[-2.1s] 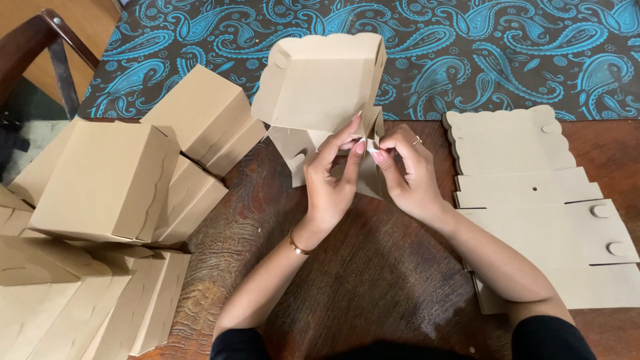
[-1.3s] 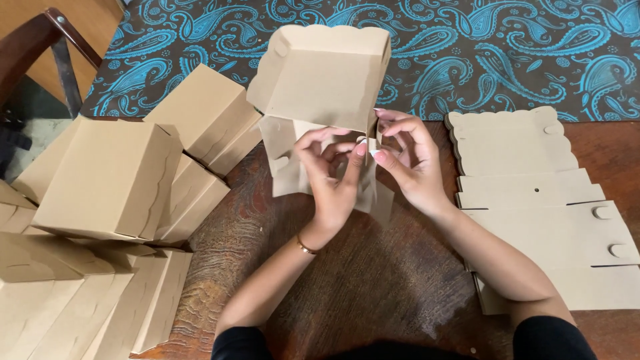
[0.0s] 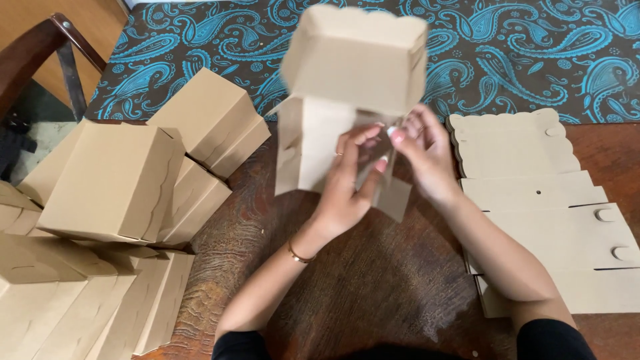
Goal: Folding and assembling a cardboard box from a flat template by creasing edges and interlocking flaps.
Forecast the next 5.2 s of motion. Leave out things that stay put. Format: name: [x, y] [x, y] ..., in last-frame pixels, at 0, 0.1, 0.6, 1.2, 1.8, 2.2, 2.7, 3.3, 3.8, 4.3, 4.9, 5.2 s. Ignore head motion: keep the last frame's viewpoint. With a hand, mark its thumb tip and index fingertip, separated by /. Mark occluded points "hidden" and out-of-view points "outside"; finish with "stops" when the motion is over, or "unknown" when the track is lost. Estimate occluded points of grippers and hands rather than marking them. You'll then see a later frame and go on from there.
scalloped-lid cardboard box: [350, 112] [366, 101] [385, 105] [392, 117] [394, 136] [387, 138] [396, 140] [392, 144] [394, 145] [394, 133] [402, 143] [398, 150]
left hand: [383, 163]/[379, 131] [360, 146]/[358, 118] [332, 128]/[298, 99] [350, 161]/[362, 110] [348, 149]/[355, 112] [347, 137]/[336, 109] [345, 134]/[339, 133] [363, 142]/[355, 138] [360, 142]/[358, 134] [364, 145]/[361, 135] [358, 147]/[362, 139] [355, 153]/[357, 158]
right hand: [396, 136]/[406, 110] [410, 110]/[422, 93] [443, 92]/[433, 76] [407, 125]/[388, 128] [408, 126]/[401, 136] [399, 134]/[398, 128] [396, 138]/[393, 127] [383, 146]/[383, 131] [377, 153]/[380, 133] [380, 145]/[378, 131] [374, 135]/[367, 148] [360, 146]/[360, 161]

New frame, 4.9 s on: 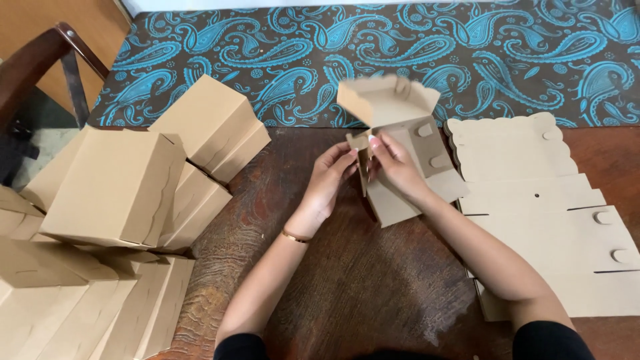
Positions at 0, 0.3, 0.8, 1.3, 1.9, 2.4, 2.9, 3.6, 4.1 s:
scalloped-lid cardboard box: [400, 148] [397, 155] [396, 158] [404, 155] [403, 155] [397, 158] [393, 159] [364, 161] [371, 165]
left hand: [357, 152]/[360, 144] [354, 158]/[356, 163] [358, 160]/[358, 167] [349, 155]/[358, 162] [355, 157]/[356, 163] [366, 159]/[352, 172] [358, 163]/[347, 177] [327, 148]/[314, 160] [408, 243]/[397, 206]
right hand: [372, 140]/[366, 152] [359, 151]/[359, 166] [363, 150]/[360, 169] [369, 145]/[366, 159] [363, 148]/[364, 155] [358, 158]/[363, 161] [354, 162]/[352, 158] [344, 173]/[343, 164] [383, 163]/[399, 156]

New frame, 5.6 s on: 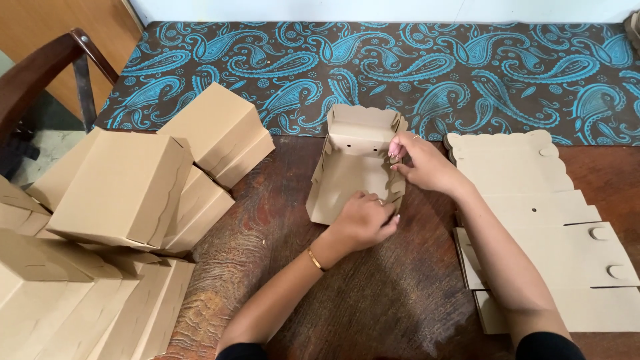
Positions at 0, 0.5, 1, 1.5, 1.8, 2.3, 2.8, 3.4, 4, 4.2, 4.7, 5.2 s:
scalloped-lid cardboard box: [360, 165] [360, 161] [353, 159] [333, 159] [318, 154] [317, 156] [317, 157] [317, 154] [319, 155] [317, 155] [315, 156] [310, 159]
left hand: [398, 221]/[387, 216] [388, 222]/[370, 224] [377, 189]/[378, 202] [376, 184]/[371, 199] [361, 176]/[352, 190] [353, 170]/[343, 186] [351, 174]/[344, 188] [344, 173]/[349, 185] [348, 181]/[349, 186] [350, 178]/[349, 185] [352, 185]/[349, 183] [355, 193]/[349, 183]
right hand: [396, 169]/[395, 153] [401, 167]/[399, 155] [391, 160]/[406, 165] [381, 176]/[384, 183] [365, 173]/[364, 176] [362, 171]/[362, 178] [362, 170]/[364, 176] [360, 171]/[365, 178] [359, 180]/[360, 179] [358, 176]/[359, 182] [364, 170]/[363, 173] [356, 180]/[358, 180]

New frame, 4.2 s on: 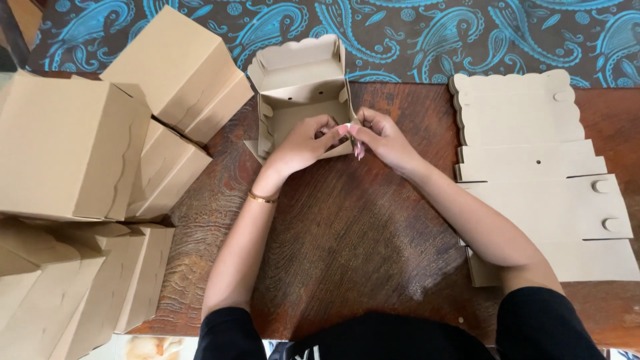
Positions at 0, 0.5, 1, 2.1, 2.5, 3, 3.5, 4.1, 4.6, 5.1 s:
scalloped-lid cardboard box: [303, 102] [301, 103] [295, 107] [354, 102] [363, 96] [348, 89] [342, 87] [343, 85] [360, 82] [404, 101]
left hand: [342, 130]/[341, 137] [344, 137]/[340, 134] [348, 146]/[341, 135] [331, 113]/[314, 138] [355, 137]/[336, 157] [322, 116]/[319, 134] [309, 111]/[312, 132] [311, 107]/[312, 128] [345, 131]/[336, 146] [340, 137]/[337, 139]
right hand: [351, 127]/[352, 134] [357, 119]/[357, 123] [349, 131]/[350, 131] [398, 93]/[409, 84] [374, 168]/[381, 162] [360, 166]/[360, 170] [354, 158]/[351, 158] [359, 156]/[364, 160] [355, 141]/[363, 140] [351, 155]/[352, 148]

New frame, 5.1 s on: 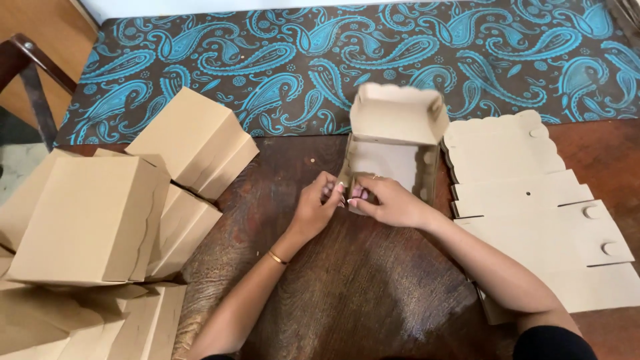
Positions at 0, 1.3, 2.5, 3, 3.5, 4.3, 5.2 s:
scalloped-lid cardboard box: [395, 152] [386, 165] [391, 170] [388, 169] [392, 168] [385, 173] [365, 183]
left hand: [341, 187]/[338, 189] [354, 197]/[345, 209] [362, 206]/[349, 214] [359, 205]/[346, 213] [359, 208]/[346, 209] [347, 205]/[334, 214] [312, 164]/[320, 157]
right hand: [352, 204]/[353, 197] [361, 198]/[364, 205] [361, 207]/[355, 204] [359, 203]/[353, 200] [361, 207]/[354, 198] [359, 195]/[353, 187] [402, 138]/[396, 154]

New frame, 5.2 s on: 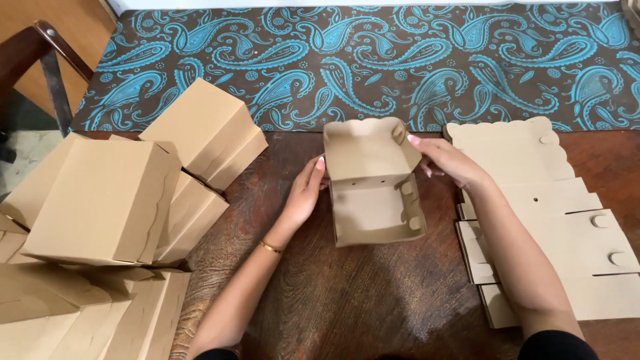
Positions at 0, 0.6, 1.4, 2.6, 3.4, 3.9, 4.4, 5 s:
scalloped-lid cardboard box: [373, 182] [365, 168] [365, 167] [365, 167] [362, 165] [360, 173] [363, 175] [359, 171]
left hand: [322, 160]/[329, 154] [321, 160]/[323, 147] [315, 171]/[319, 142] [319, 181]/[318, 137] [339, 205]/[311, 137] [332, 183]/[315, 148] [330, 180]/[325, 154] [317, 171]/[319, 152]
right hand: [412, 139]/[405, 155] [409, 143]/[399, 130] [403, 155]/[395, 127] [396, 154]/[388, 136] [383, 203]/[387, 132] [383, 178]/[379, 136] [388, 173]/[386, 143] [398, 169]/[385, 135]

